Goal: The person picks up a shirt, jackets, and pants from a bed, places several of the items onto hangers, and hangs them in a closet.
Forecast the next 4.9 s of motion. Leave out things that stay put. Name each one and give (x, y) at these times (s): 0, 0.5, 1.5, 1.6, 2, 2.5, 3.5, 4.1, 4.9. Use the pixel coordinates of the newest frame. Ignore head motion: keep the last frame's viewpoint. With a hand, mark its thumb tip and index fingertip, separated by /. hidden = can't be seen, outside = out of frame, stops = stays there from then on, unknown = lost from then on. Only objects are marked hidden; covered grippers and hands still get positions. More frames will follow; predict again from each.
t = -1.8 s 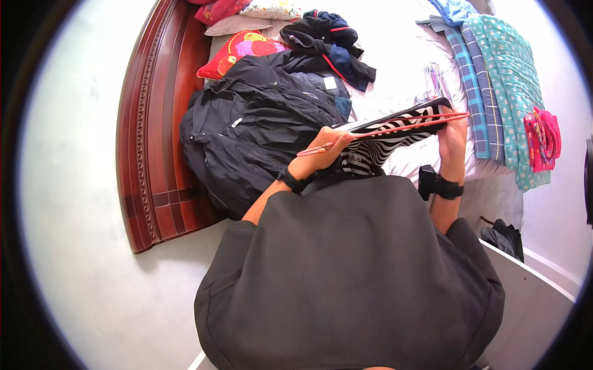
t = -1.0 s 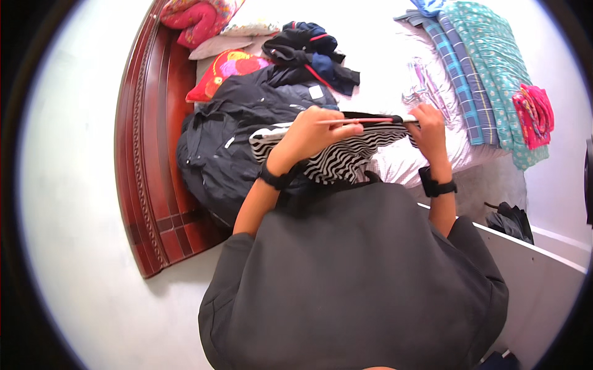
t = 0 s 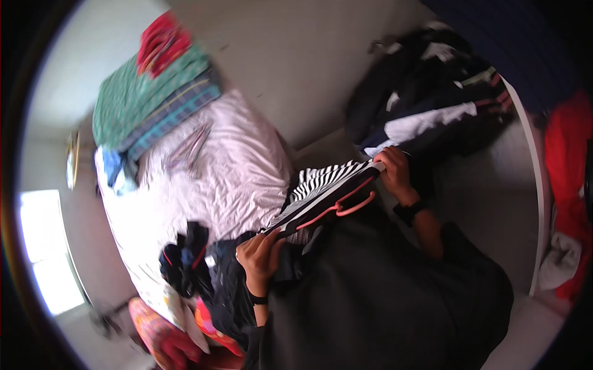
black and white striped shirt: (322, 190) (471, 153) (411, 152) stops
pink hanger: (334, 207) (449, 164) hidden hidden hidden hidden hidden hidden hidden
black jacket with snap collar: (232, 287) (232, 287) (232, 287) (232, 287) (232, 287) outside (218, 299) (253, 289) (234, 304)
left hand: (281, 237)/(278, 227) (418, 158)/(418, 151) (431, 145)/(438, 132) (396, 142)/(397, 128) (257, 252)/(254, 257) (289, 317)/(289, 317) (278, 270)/(264, 280) (283, 273)/(279, 281) (275, 284)/(276, 296)
right hand: (376, 161)/(380, 160) (461, 176)/(464, 172) (437, 125)/(443, 125) (404, 128)/(405, 129) (280, 167)/(273, 167) (249, 241)/(246, 245) (247, 181)/(249, 179) (198, 148)/(195, 143) (191, 145)/(199, 138)

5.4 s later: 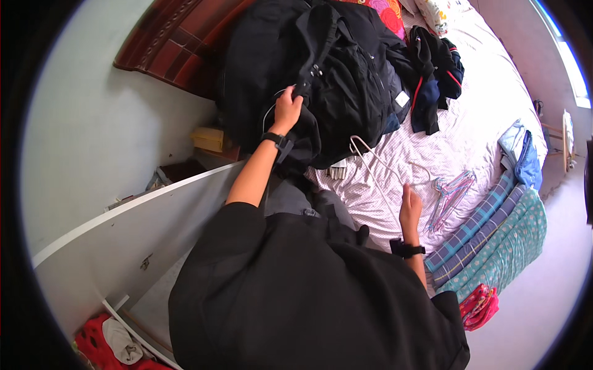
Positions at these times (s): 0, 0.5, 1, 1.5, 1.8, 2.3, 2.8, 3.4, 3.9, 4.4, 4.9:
black jacket with snap collar: (329, 97) (315, 104) (300, 142) (343, 141) (336, 141) (316, 152) (327, 161) (300, 165) (326, 141) (360, 143) (384, 147)
white hanger: (389, 180) (342, 125) (399, 149) (444, 153) (451, 170) (378, 162) (353, 124) (326, 172) (316, 132) (369, 122) (406, 132)
left hand: (298, 92)/(295, 84) (303, 120)/(299, 107) (342, 165)/(320, 136) (278, 128)/(270, 128) (249, 112)/(267, 117) (307, 140)/(301, 114) (307, 135)/(302, 126) (280, 184)/(270, 166) (276, 145)/(266, 136) (337, 135)/(327, 133) (345, 136)/(340, 125)
right hand: (407, 184)/(405, 199) (346, 128)/(346, 125) (394, 150)/(397, 163) (452, 151)/(440, 168) (465, 174)/(453, 184) (394, 156)/(394, 172) (415, 127)/(419, 121) (331, 153)/(340, 144) (405, 110)/(411, 119) (383, 178)/(381, 161) (437, 165)/(441, 160)

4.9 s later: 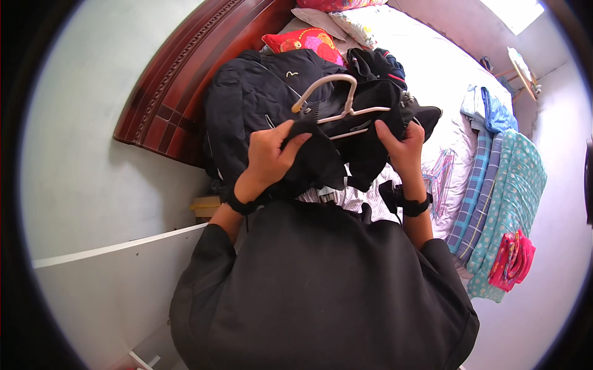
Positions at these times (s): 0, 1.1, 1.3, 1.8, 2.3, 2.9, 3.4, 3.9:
black jacket with snap collar: (347, 143) (329, 149) (326, 155) (329, 157) (329, 167) (325, 171) (324, 167) (334, 170)
white hanger: (348, 116) (349, 109) (350, 112) (349, 117) (355, 125) (360, 130) (351, 132) (347, 146)
left hand: (305, 130)/(301, 126) (318, 137)/(304, 134) (315, 134)/(323, 124) (321, 145)/(319, 138) (327, 152)/(320, 143) (329, 168)/(324, 152) (323, 165)/(316, 151) (323, 164)/(316, 152)
right hand: (376, 122)/(379, 120) (344, 136)/(345, 120) (342, 137)/(342, 121) (346, 144)/(341, 127) (338, 151)/(337, 147) (335, 157)/(334, 147) (326, 158)/(328, 152) (347, 163)/(354, 155)

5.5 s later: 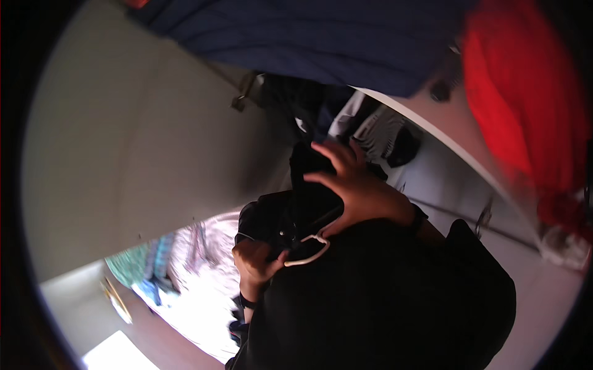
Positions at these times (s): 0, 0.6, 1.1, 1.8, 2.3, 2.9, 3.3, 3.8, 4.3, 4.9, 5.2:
black jacket with snap collar: (296, 203) (348, 238) (403, 205) (410, 110) (409, 129) hidden hidden hidden hidden hidden hidden
white hanger: (313, 245) (357, 275) (449, 198) hidden hidden hidden hidden hidden hidden hidden hidden
black zip jacket with logo: (337, 332) (337, 332) (337, 332) (337, 332) (337, 332) (337, 332) (334, 327) (330, 326) (285, 304) (293, 287) (290, 292)
blue hanger: hidden hidden hidden hidden hidden hidden hidden hidden hidden (205, 250) (201, 263)
left hand: (287, 248)/(265, 254) (334, 251)/(328, 234) (380, 258)/(392, 222) (389, 132)/(383, 125) (267, 228)/(264, 233) (297, 303)/(297, 309) (321, 313)/(318, 320) (331, 292)/(332, 289) (263, 251)/(262, 250) (311, 302)/(313, 313) (320, 309)/(318, 308)
right hand: (328, 224)/(316, 181) (354, 279)/(361, 286) (431, 213)/(427, 204) (415, 73)/(421, 64) (341, 183)/(341, 180) (248, 238)/(246, 234) (244, 254)/(243, 251) (249, 245)/(249, 239) (220, 245)/(218, 244) (215, 246)/(214, 245) (200, 254)/(202, 252)

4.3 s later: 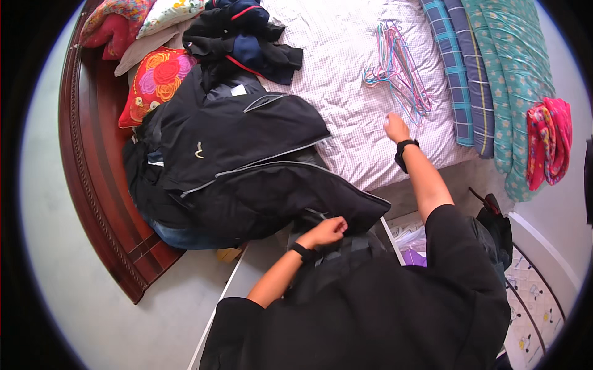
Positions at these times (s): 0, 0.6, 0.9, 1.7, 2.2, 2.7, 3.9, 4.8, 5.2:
black zip jacket with logo: (255, 162) (260, 151) (248, 171) (254, 188) (268, 170) (261, 186) (228, 243) (247, 241) (240, 236)
blue hanger: hidden (396, 79) (393, 82) (434, 105) (418, 102) (417, 85) (276, 211) (246, 181) (193, 183)
left hand: (341, 232)/(342, 225) (242, 204)/(225, 190) (230, 216)/(232, 213) (238, 240)/(239, 239) (239, 239)/(242, 237) (243, 241)/(244, 239) (240, 255)/(239, 257) (260, 263)/(261, 266) (261, 253)/(266, 256)
right hand: (385, 121)/(387, 116) (386, 97)/(388, 94) (406, 104)/(403, 104) (448, 124)/(450, 124) (428, 127)/(428, 127) (428, 102)/(431, 109) (285, 201)/(304, 217) (221, 162)/(236, 177) (206, 188)/(215, 202)

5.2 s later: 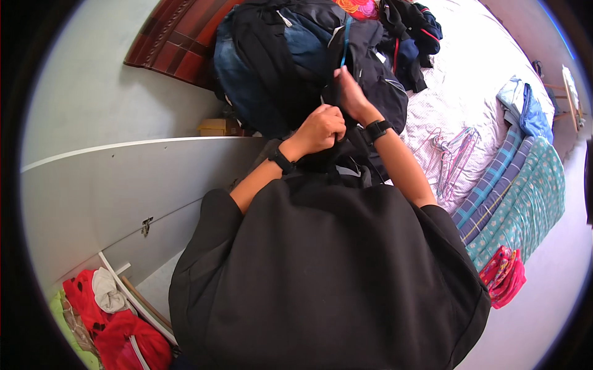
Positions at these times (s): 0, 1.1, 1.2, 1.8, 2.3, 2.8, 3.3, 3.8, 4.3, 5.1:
black zip jacket with logo: (366, 102) (314, 110) (299, 101) (299, 98) (298, 99) (341, 106) (359, 113) (355, 111) (312, 91) (328, 80)
blue hanger: (345, 54) (313, 53) (309, 38) (318, 17) (355, 48) (346, 32) (364, 41) (364, 37) (349, 68) (432, 55)
left hand: (332, 130)/(336, 134) (266, 79)/(263, 73) (251, 68)/(248, 58) (281, 28)/(276, 5) (271, 39)/outside (256, 50)/(254, 31) (295, 104)/(284, 93) (309, 99)/(302, 99) (271, 13)/(255, 9) (390, 34)/(387, 14)
right hand: (345, 65)/(335, 76) (354, 43)/(350, 36) (357, 33)/(358, 27) (382, 36)/(385, 36) (360, 82)/(364, 83) (431, 71)/(428, 90) (437, 71)/(439, 88) (437, 76)/(439, 96) (403, 86)/(407, 85) (401, 85)/(401, 90)

